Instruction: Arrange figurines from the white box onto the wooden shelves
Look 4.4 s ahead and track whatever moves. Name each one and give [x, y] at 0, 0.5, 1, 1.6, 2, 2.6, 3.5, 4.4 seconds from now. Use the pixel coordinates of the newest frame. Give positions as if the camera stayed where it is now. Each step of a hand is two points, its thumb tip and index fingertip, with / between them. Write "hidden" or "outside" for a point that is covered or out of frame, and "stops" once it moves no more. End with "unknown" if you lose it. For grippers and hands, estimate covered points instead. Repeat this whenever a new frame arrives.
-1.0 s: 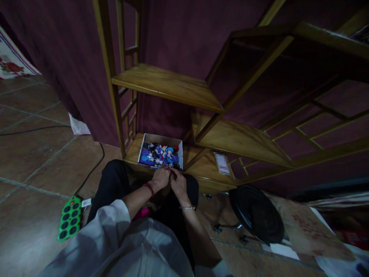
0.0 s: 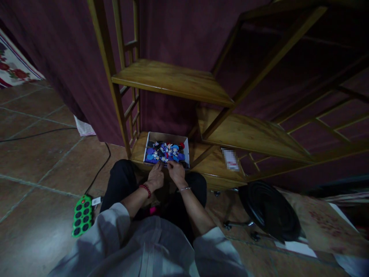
left hand: [163, 180]/[164, 172] [163, 181]/[163, 174] [162, 172]/[164, 169] [164, 160]/[164, 156] [161, 159]/[165, 154] [161, 158]/[164, 156] [161, 153]/[163, 152] [160, 157]/[161, 151]

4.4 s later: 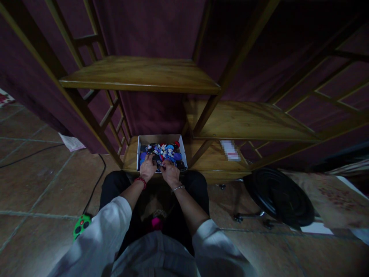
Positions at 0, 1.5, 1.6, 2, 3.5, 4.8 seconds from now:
left hand: [154, 161]/[155, 155] [152, 157]/[150, 148] [153, 157]/[150, 147] [153, 156]/[149, 146] [156, 157]/[160, 153] [159, 159]/[162, 153]

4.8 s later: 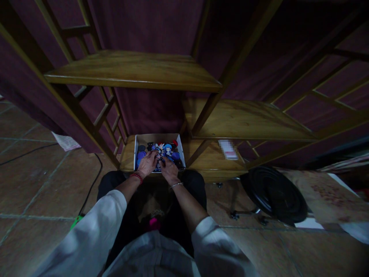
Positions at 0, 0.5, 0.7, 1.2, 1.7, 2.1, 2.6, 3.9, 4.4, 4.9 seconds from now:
left hand: [157, 159]/[160, 153] [157, 159]/[160, 153] [158, 160]/[161, 154] [159, 160]/[161, 155] [158, 160]/[160, 154] [159, 159]/[159, 154] [159, 161]/[160, 154] [160, 160]/[163, 153] [146, 153]/[146, 147] unknown
right hand: [161, 162]/[162, 158] [162, 162]/[163, 160] [163, 163]/[164, 159] [163, 162]/[163, 159] [170, 159]/[168, 154] [169, 157]/[169, 157] stops

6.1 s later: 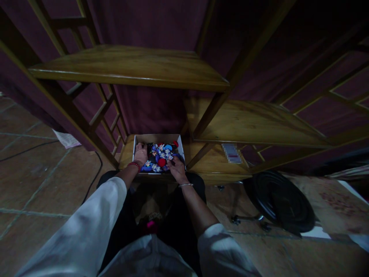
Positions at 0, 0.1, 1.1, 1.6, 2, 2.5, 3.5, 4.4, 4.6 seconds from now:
left hand: [145, 153]/[147, 146] [145, 153]/[147, 147] [154, 165]/[156, 163] [154, 166]/[157, 162] [153, 163]/[155, 159] [152, 161]/[155, 157] [149, 156]/[151, 153] stops

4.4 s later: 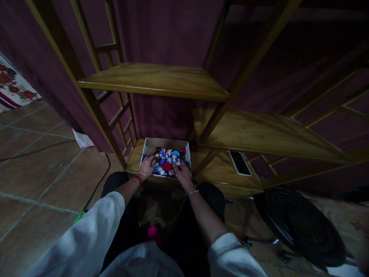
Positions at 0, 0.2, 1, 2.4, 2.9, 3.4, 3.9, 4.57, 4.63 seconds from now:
round black figurine base: [154, 162] [154, 162] [155, 157] [164, 161] stops
left hand: [153, 162]/[155, 157] [154, 162]/[156, 157] [156, 157]/[157, 154] [164, 165]/[166, 158] [164, 164]/[164, 158] [164, 162]/[163, 161] stops
right hand: [173, 165]/[175, 164] [171, 163]/[172, 162] [166, 160]/[168, 159] unknown

